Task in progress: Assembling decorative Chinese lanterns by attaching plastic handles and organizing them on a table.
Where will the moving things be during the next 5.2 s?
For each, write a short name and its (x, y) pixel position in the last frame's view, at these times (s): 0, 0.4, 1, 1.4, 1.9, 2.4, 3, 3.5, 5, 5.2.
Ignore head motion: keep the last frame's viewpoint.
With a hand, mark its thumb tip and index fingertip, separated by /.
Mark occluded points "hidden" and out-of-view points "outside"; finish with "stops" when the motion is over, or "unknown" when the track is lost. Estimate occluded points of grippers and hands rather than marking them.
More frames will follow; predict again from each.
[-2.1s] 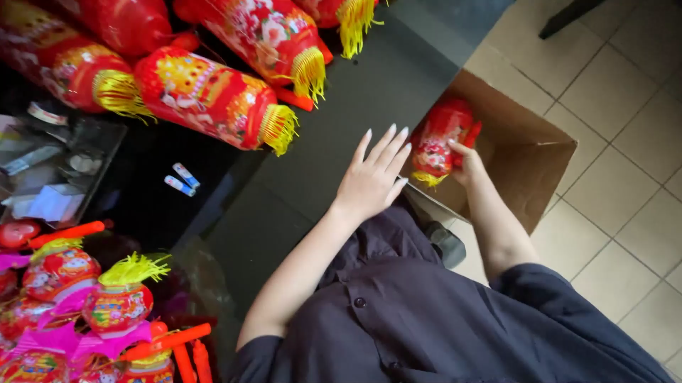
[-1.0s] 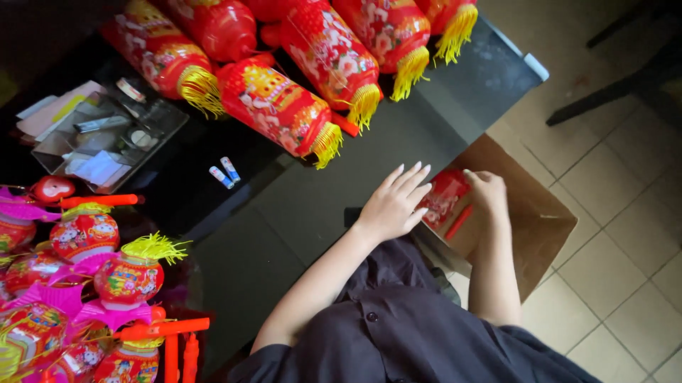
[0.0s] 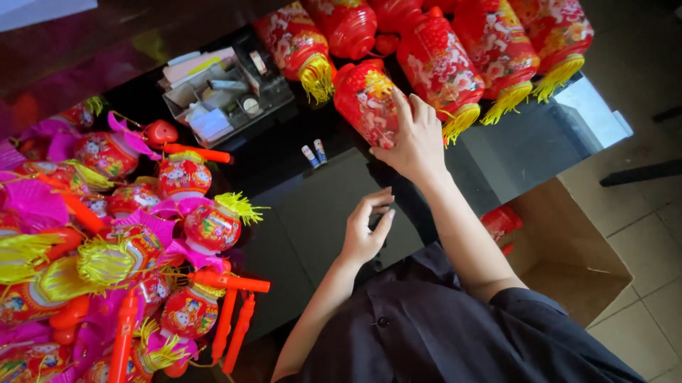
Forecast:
red cylindrical lantern with yellow tassel and handle: (372, 104) (390, 128) (394, 212) (355, 190) (272, 198) (305, 196) (333, 221) (336, 218) (325, 181) (337, 182)
left hand: (392, 210)/(392, 196) (373, 204)/(334, 179) (321, 215)/(315, 171) (272, 264)/(281, 207) (318, 256)/(315, 204) (320, 215)/(321, 186) (352, 272)/(289, 195) (332, 257)/(320, 204) (332, 222)/(303, 180) (326, 224)/(304, 167)
right hand: (374, 155)/(396, 90) (401, 166)/(433, 102) (456, 247)/(437, 140) (409, 215)/(382, 159) (392, 276)/(342, 202) (367, 210)/(354, 200) (421, 117)/(395, 129) (404, 101)/(385, 107) (357, 195)/(325, 167) (358, 201)/(327, 171)

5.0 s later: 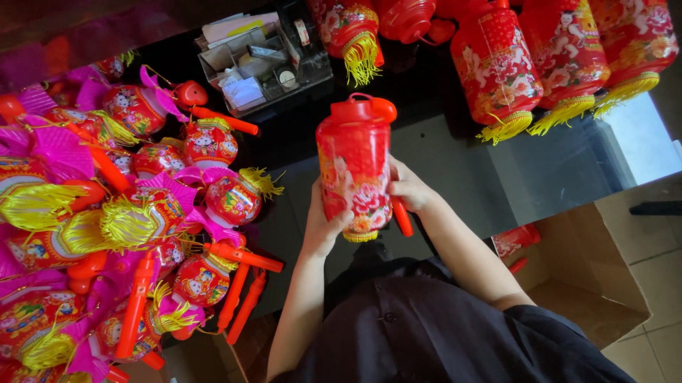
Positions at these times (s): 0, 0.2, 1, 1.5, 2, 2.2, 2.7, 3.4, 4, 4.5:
red cylindrical lantern with yellow tassel and handle: (355, 170) (369, 173) (365, 154) (372, 143) (371, 144) (370, 143) (369, 144) (371, 157) (368, 153) (365, 157)
left hand: (358, 215)/(333, 166) (356, 219)/(339, 155) (385, 235)/(368, 195) (358, 247)/(363, 239) (358, 251)/(364, 228) (367, 242)/(376, 219) (350, 236)/(363, 238) (352, 227)/(349, 199) (360, 245)/(361, 271) (385, 231)/(345, 193)
right hand: (389, 191)/(358, 156) (389, 197)/(359, 161) (373, 198)/(357, 158) (390, 179)/(369, 150) (387, 178)/(364, 149) (386, 179)/(364, 152) (389, 178)/(365, 152) (390, 179)/(363, 153) (388, 192)/(361, 161) (386, 202)/(360, 167)

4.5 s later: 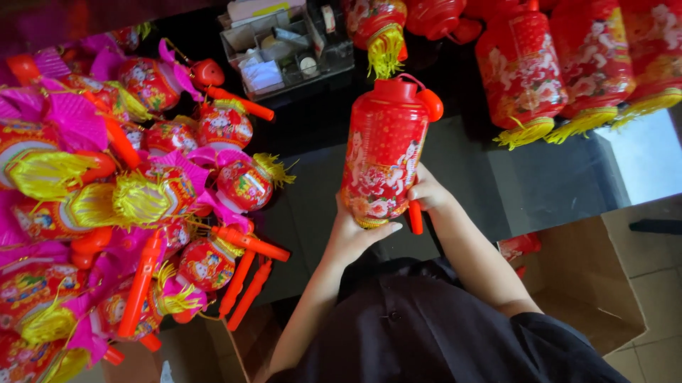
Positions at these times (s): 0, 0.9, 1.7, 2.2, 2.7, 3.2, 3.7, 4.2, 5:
left hand: (397, 228)/(358, 186) (368, 245)/(382, 244) (396, 229)/(355, 177) (374, 222)/(381, 206) (358, 237)/(365, 239) (358, 239)/(363, 220) (366, 244)/(378, 221) (373, 244)/(393, 224) (359, 247)/(366, 223)

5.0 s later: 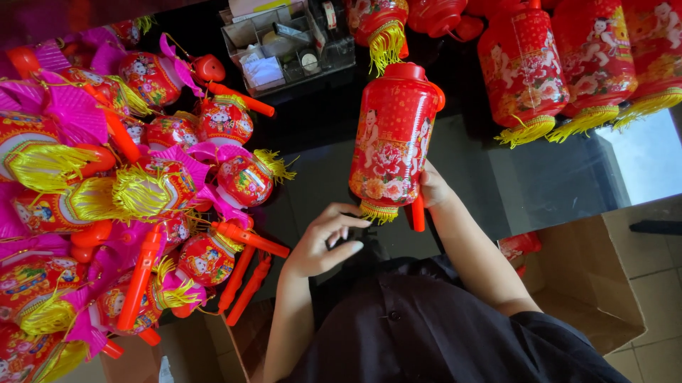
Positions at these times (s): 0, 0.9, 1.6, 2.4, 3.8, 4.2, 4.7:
red cylindrical lantern with yellow tassel and handle: hidden (380, 152) (381, 154) (352, 187) (359, 184) (363, 174) (352, 189)
left hand: (359, 246)/(366, 223) (373, 231)/(338, 186) (346, 218)/(340, 204) (312, 180)/(336, 167) (318, 193)/(345, 178) (331, 186)/(334, 167) (328, 211)/(339, 179)

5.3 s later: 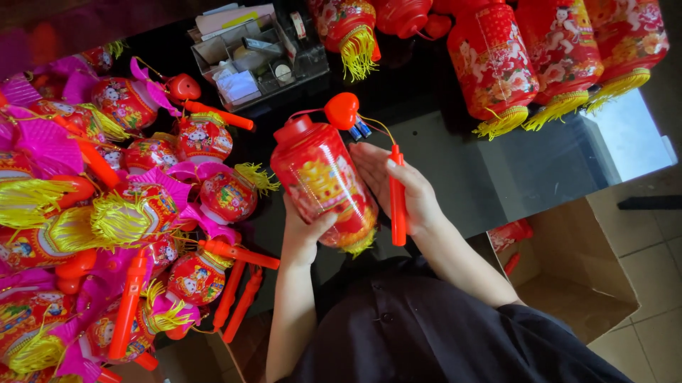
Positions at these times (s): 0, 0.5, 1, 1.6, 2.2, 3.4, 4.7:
red cylindrical lantern with yellow tassel and handle: (324, 184) (336, 186) (333, 190) (345, 208) (344, 208) (346, 207) (350, 215)
left hand: (337, 217)/(304, 178) (299, 205)/(312, 179) (350, 239)/(316, 175) (339, 223)/(312, 194) (337, 213)/(306, 175) (344, 202)/(327, 169) (351, 220)/(334, 185)
right hand: (386, 162)/(360, 144) (404, 145)/(367, 138) (378, 190)/(368, 145) (414, 219)/(389, 211) (407, 220)/(385, 202) (358, 197)/(359, 152) (362, 219)/(357, 150)

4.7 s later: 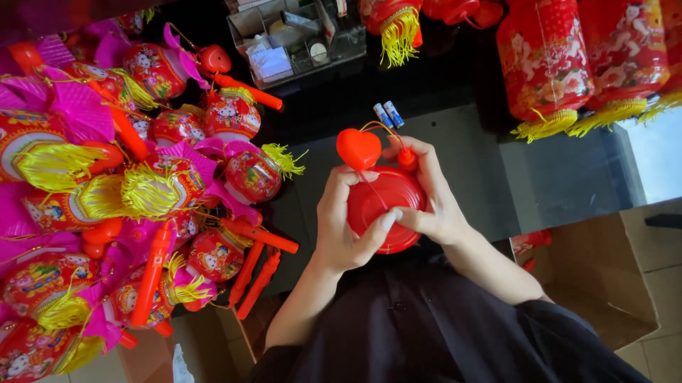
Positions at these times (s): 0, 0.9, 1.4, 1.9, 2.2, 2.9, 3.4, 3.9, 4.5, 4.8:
red cylindrical lantern with yellow tassel and handle: (385, 209) (396, 193) (385, 208) (393, 198) (396, 197) (350, 195) (329, 183) (316, 174) stops
left hand: (386, 215)/(372, 176) (397, 207)/(386, 174) (386, 209)/(377, 175) (391, 205)/(382, 172) (391, 206)/(384, 174) (369, 228)/(349, 188) (333, 179)/(286, 172) (426, 187)/(403, 160) (386, 151)/(391, 139) (380, 154)/(386, 140)
right hand: (395, 213)/(396, 141) (405, 214)/(403, 146) (397, 214)/(398, 148) (401, 210)/(404, 148) (405, 208)/(408, 148) (423, 168)/(419, 130) (428, 155)/(409, 134) (427, 152)/(407, 152) (417, 174)/(406, 161) (414, 183)/(411, 186)

